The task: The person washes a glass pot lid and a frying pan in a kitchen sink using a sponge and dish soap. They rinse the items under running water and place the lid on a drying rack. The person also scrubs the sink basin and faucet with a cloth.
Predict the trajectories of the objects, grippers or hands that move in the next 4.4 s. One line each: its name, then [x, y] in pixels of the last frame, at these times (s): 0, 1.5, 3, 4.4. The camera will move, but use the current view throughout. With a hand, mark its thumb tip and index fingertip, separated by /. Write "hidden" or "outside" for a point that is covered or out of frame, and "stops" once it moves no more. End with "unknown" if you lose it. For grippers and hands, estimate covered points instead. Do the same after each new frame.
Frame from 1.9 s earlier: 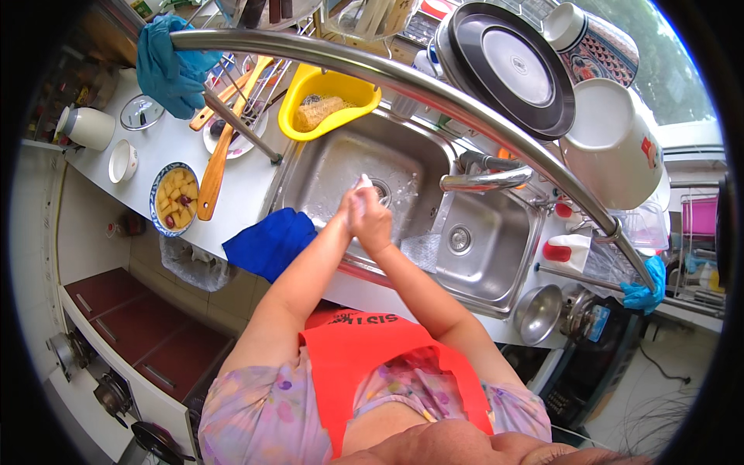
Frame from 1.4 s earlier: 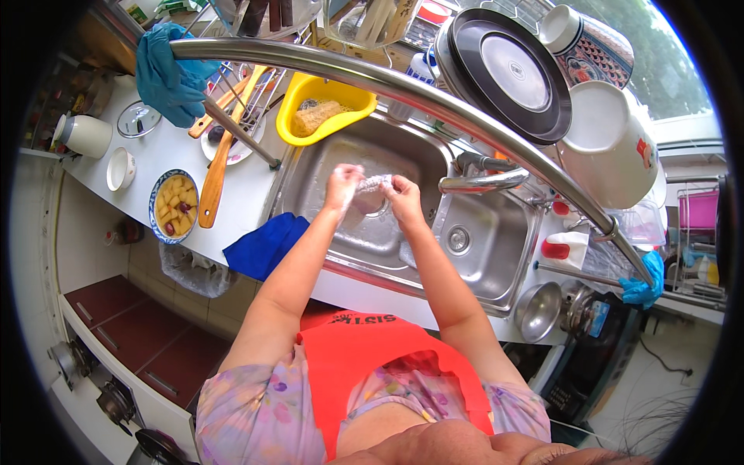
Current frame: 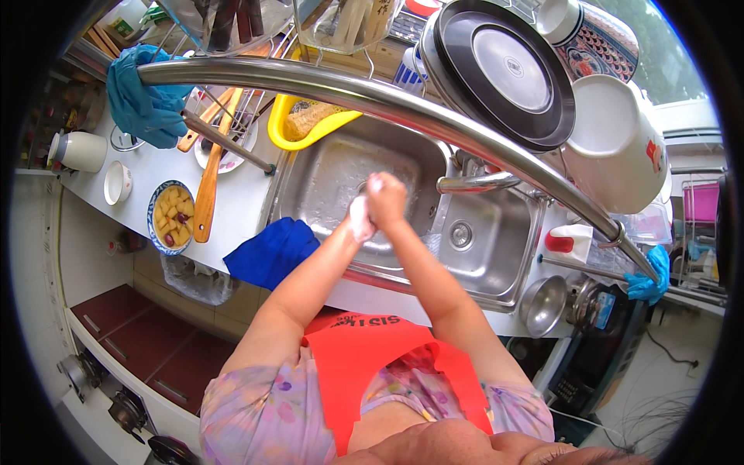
small white and purple cloth: [362, 212] [365, 192] [394, 185] [417, 171]
left hand: [371, 186]/[379, 190] [374, 173]/[371, 178] [396, 164]/[400, 169] [411, 156]/[410, 146]
right hand: [367, 180]/[370, 189] [432, 214]/[442, 194] [434, 208]/[444, 184] [414, 152]/[399, 150]

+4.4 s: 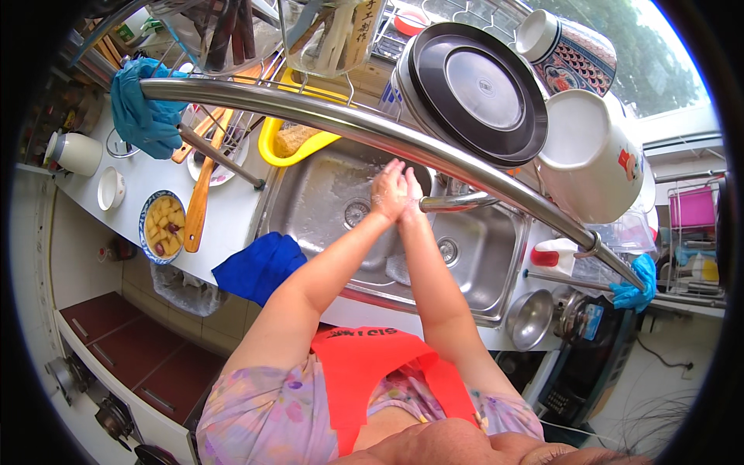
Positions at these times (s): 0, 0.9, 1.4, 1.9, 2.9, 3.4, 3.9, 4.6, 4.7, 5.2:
small white and purple cloth: [403, 189] [374, 171] [382, 190] [346, 207] [374, 200] [380, 199] [372, 206] [367, 193] [369, 198] [376, 202]
left hand: [398, 175]/[397, 165] [383, 179]/[378, 160] [379, 197]/[379, 184] [347, 194]/[356, 202] [367, 191]/[371, 187] [373, 188]/[375, 185] [377, 197]/[379, 198] [356, 184]/[370, 196] [356, 179]/[370, 196] [374, 184]/[383, 191]
right hand: [401, 171]/[386, 168] [391, 162]/[372, 162] [385, 179]/[364, 178] [356, 196]/[340, 213] [386, 202]/[389, 195] [387, 186]/[383, 181] [382, 184]/[385, 179] [367, 195]/[366, 198] [352, 205]/[357, 210] [381, 179]/[381, 193]

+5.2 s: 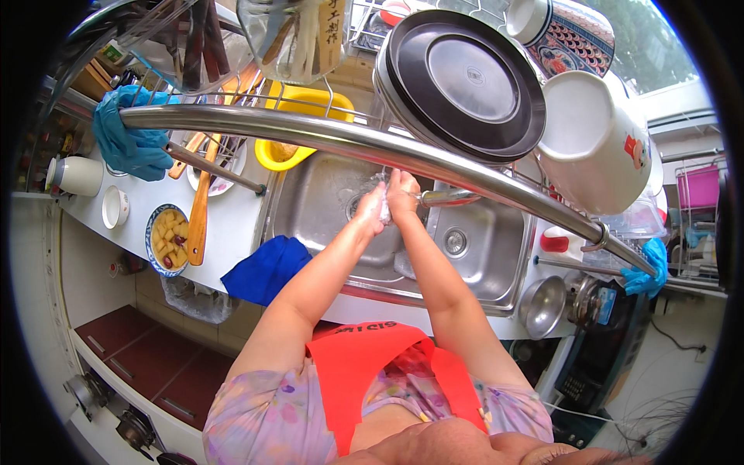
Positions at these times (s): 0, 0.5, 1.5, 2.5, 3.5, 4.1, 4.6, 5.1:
small white and purple cloth: [382, 198] [369, 198] [367, 199] [372, 187] [372, 197] [378, 184] [406, 195] [348, 208]
left hand: [379, 180]/[389, 186] [357, 178]/[377, 191] [365, 175]/[381, 186] [356, 174]/[375, 184] [372, 176]/[386, 186] [378, 170]/[390, 173] [401, 191]/[402, 177] [348, 186]/[353, 185]
right hand: [386, 174]/[386, 189] [376, 191]/[381, 194] [368, 200]/[371, 206] [380, 188]/[383, 190] [371, 193]/[374, 199] [383, 183]/[386, 186] [405, 172]/[389, 171] [350, 179]/[336, 195]

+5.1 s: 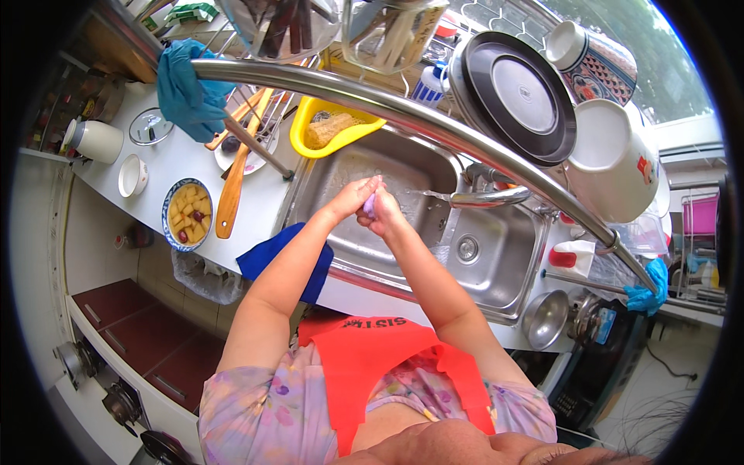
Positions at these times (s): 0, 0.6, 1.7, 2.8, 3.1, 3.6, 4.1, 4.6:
small white and purple cloth: [370, 203] hidden [400, 187] [398, 192] [398, 208] [411, 223] [389, 232] [404, 240]
chrome faucet lever: [480, 176] [480, 176] hidden [522, 204] [522, 211] stops
left hand: [372, 182]/[376, 182] [362, 183]/[371, 193] [401, 191]/[408, 176] [403, 190]/[405, 186] [398, 198]/[400, 195] [389, 229]/[410, 209] [393, 233]/[397, 235] [393, 239]/[398, 227]
right hand: [374, 176]/[358, 190] [369, 187]/[351, 203] [423, 206]/[416, 203] [454, 189]/[458, 188] [441, 204]/[443, 202] [404, 234]/[403, 232] [401, 236]/[405, 232] [402, 242]/[403, 244]

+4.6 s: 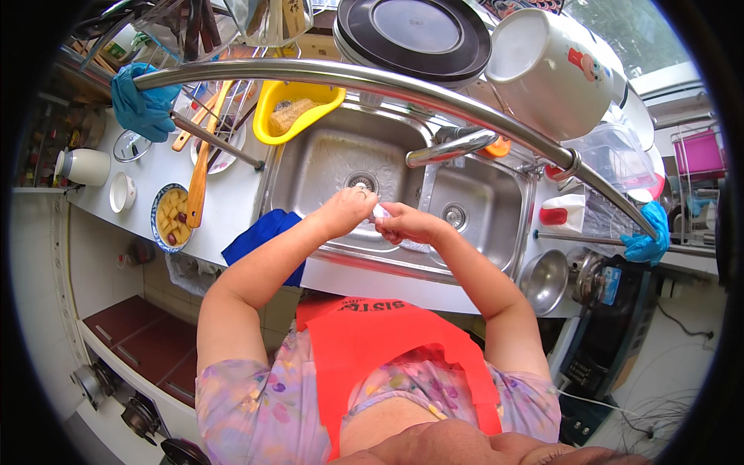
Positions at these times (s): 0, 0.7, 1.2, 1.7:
left hand: [368, 213]/[371, 201] [365, 190]/[383, 184] [383, 213]/[385, 201] [371, 190]/[372, 200]
right hand: [376, 215]/[378, 216] [385, 200]/[378, 210] [382, 217]/[376, 214] [383, 210]/[383, 208]

